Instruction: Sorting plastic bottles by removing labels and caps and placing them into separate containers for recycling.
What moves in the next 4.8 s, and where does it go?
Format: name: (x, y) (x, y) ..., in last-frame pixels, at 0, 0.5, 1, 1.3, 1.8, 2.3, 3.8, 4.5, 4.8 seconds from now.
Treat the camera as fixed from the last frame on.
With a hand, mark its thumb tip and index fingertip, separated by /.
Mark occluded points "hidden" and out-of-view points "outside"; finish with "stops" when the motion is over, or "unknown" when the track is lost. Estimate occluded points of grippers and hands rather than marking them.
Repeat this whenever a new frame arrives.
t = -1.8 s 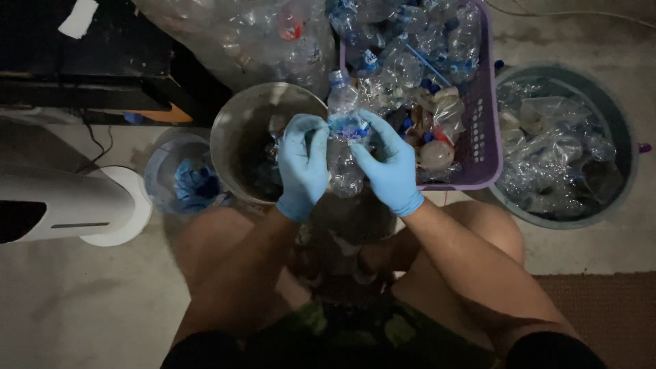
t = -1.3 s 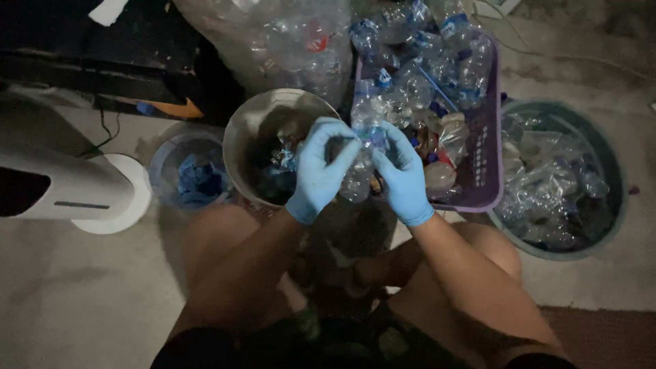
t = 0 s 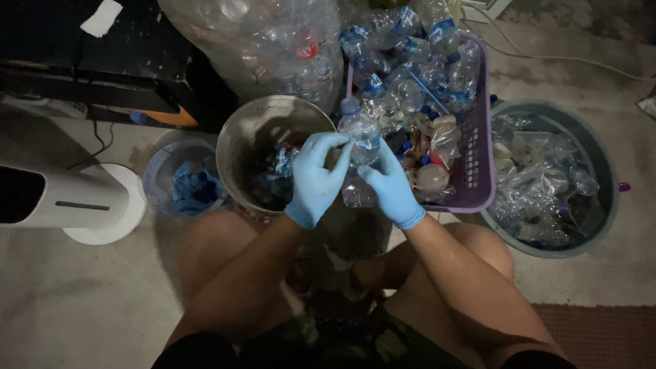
blue bottle label: (363, 142) (363, 143) (357, 139) (346, 139) (345, 142) (341, 140) (336, 128) (339, 137) (333, 135)
left hand: (352, 142)/(347, 139) (353, 143)/(340, 137) (335, 134)/(334, 132) (338, 141)/(336, 142) (339, 136)/(339, 136) (353, 144)/(346, 131) (337, 134)/(337, 126) (348, 142)/(346, 135) (344, 138)/(332, 118)
right hand: (356, 165)/(368, 126) (362, 164)/(371, 124) (375, 154)/(366, 123) (372, 146)/(384, 121) (352, 162)/(379, 119) (347, 159)/(365, 119) (363, 155)/(368, 129) (351, 168)/(356, 143) (352, 167)/(357, 141)

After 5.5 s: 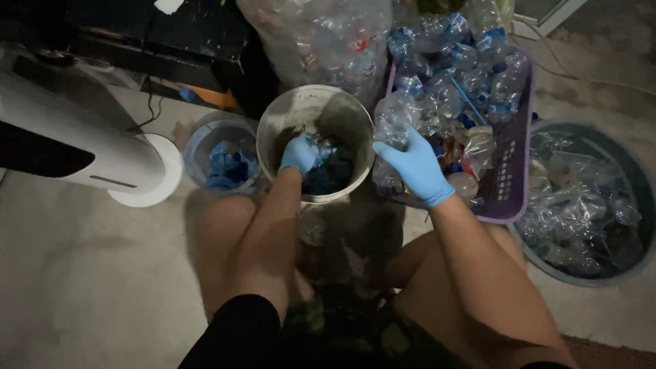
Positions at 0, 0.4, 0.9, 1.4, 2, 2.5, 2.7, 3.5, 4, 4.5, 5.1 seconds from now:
crumpled clear plastic bottle: (393, 138) (408, 149) (445, 183) (456, 165) (415, 163) (468, 159) (438, 156) (410, 158) (605, 130) outside (652, 190)
left hand: (326, 141)/(322, 139) (346, 104)/(338, 103) (385, 146)/(425, 127) (417, 128)/(409, 123) (399, 138)/(386, 126) (404, 117)/(425, 111) (412, 113)/(410, 129) (390, 127)/(384, 130) (407, 147)/(398, 132) (405, 154)/(406, 134) (395, 146)/(379, 119)
right hand: (371, 143)/(388, 118) (377, 156)/(376, 150) (423, 177)/(387, 176) (397, 176)/(394, 176) (379, 182)/(386, 177) (388, 178)/(387, 181) (378, 173)/(377, 172) (383, 180)/(387, 175) (469, 148)/(483, 140) (602, 187)/(587, 191) (585, 193)/(607, 194)

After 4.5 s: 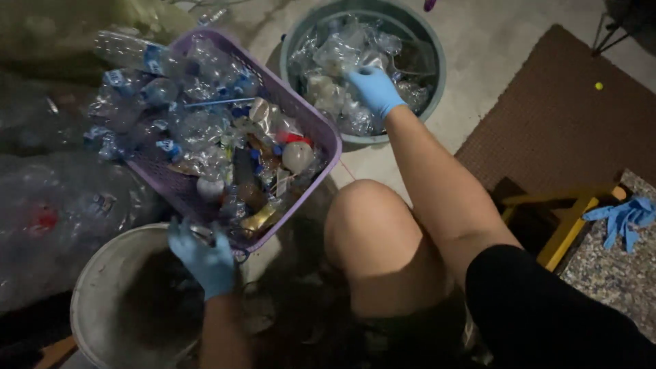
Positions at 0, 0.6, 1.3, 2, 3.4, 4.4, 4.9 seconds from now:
crumpled clear plastic bottle: (354, 59) (375, 53) (373, 41) (371, 30) stops
left hand: (212, 225)/(186, 219) (204, 221)/(166, 222) (200, 220)/(167, 222) (200, 222)/(168, 223) (199, 222)/(167, 225) (199, 219)/(160, 224) (192, 217)/(160, 225)
right hand: (344, 74)/(344, 82) (359, 65)/(371, 47) (364, 80)/(371, 50) (342, 132)/(338, 97) (356, 111)/(371, 84) (208, 88)/(211, 41) (214, 68)/(229, 49)

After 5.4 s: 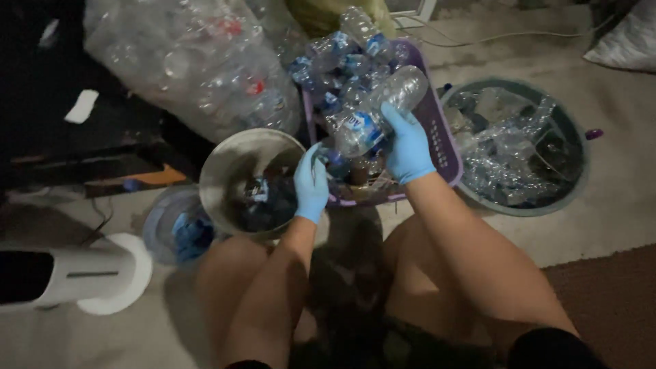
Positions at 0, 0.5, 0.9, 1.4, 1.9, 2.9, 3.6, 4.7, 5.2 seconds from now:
clear plastic water bottle: (374, 115) (342, 143) (330, 162) (323, 172) (323, 174) (340, 175) (340, 170) (327, 158) (285, 160)
blue bottle cap: (328, 156) (301, 172) (285, 162) (284, 163) (288, 166) (308, 163) (306, 161) (243, 159) (175, 206)
blue Aqua bottle label: (362, 129) (333, 144) (326, 164) (329, 173) (329, 175) (348, 177) (347, 171) (336, 163) (294, 166)
left hand: (318, 159)/(317, 145) (320, 168)/(307, 144) (298, 153)/(294, 147) (297, 154)/(293, 149) (292, 155)/(284, 162) (309, 171)/(313, 148) (309, 168)/(313, 137) (247, 158)/(244, 146) (184, 208)/(169, 202)
right hand: (376, 98)/(382, 98) (358, 127)/(380, 131) (322, 194)/(329, 128) (324, 200)/(325, 177) (329, 191)/(332, 168) (346, 198)/(345, 168) (348, 190)/(344, 157) (323, 185)/(332, 153) (281, 189)/(291, 160)

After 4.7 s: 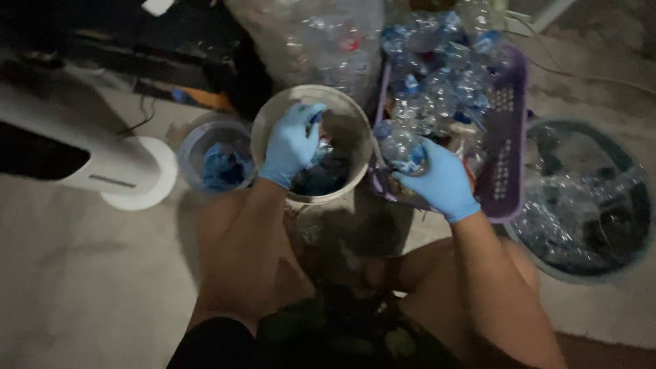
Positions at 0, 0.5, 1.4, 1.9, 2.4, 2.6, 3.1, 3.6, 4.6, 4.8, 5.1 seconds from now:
clear plastic water bottle: (404, 150) (361, 137) (340, 148) (384, 142) (389, 140) (387, 143) (385, 142) (376, 141) stops
blue bottle cap: (316, 118) (225, 136) hidden hidden hidden hidden hidden hidden hidden hidden hidden
dark-handled scissors: hidden hidden hidden hidden (397, 173) (394, 173) (442, 165) (429, 206) (409, 202) stops
blue Aqua bottle label: (411, 159) (369, 146) (341, 150) (385, 145) (389, 129) (387, 137) (388, 129) (380, 128) (375, 126) stops
left hand: (320, 118)/(323, 105) (233, 141)/(220, 130) (314, 141)/(310, 124) (405, 145)/(390, 122) (418, 132)/(390, 105) (410, 138)/(385, 112) (386, 127)/(391, 124) (377, 123)/(390, 115) (379, 127)/(378, 112) (382, 127)/(378, 114) (385, 126)/(398, 116)
right hand: (390, 176)/(410, 147) (347, 165)/(367, 138) (321, 173)/(333, 148) (409, 172)/(413, 147) (385, 179)/(394, 180) (379, 180)/(386, 178) (431, 181)/(426, 163) (427, 219)/(414, 226) (399, 216)/(394, 211) stops

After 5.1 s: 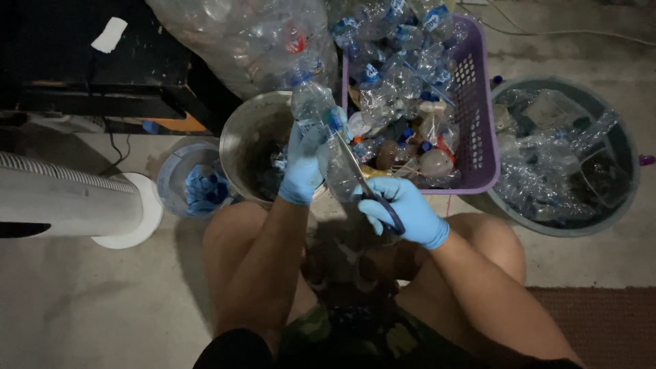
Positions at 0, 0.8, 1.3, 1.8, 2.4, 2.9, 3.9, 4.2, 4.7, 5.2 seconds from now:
clear plastic water bottle: (323, 136) (308, 125) (304, 128) (349, 149) (372, 152) (374, 154) (373, 155) (372, 153) (370, 155) (367, 152)
dark-handled scissors: (365, 189) (351, 158) (351, 160) hidden hidden hidden hidden hidden hidden hidden
blue Aqua bottle label: (321, 122) (300, 113) (296, 117) (352, 138) (372, 142) (375, 140) (374, 141) (363, 138) (366, 137) (359, 134)
left hand: (332, 120)/(342, 108) (309, 102)/(292, 88) (312, 108)/(291, 95) (353, 131)/(343, 112) (366, 152)/(350, 141) (359, 144)/(355, 148) (359, 144)/(358, 144) (337, 137)/(339, 140) (351, 137)/(350, 138) (346, 138)/(338, 141)
right hand: (358, 206)/(354, 201) (352, 174)/(360, 169) (353, 171)/(360, 169) (349, 150)/(349, 127) (364, 148)/(377, 125) (371, 147)/(382, 129) (377, 147)/(382, 130) (385, 142)/(393, 122) (355, 171)/(390, 124) (366, 165)/(387, 116)

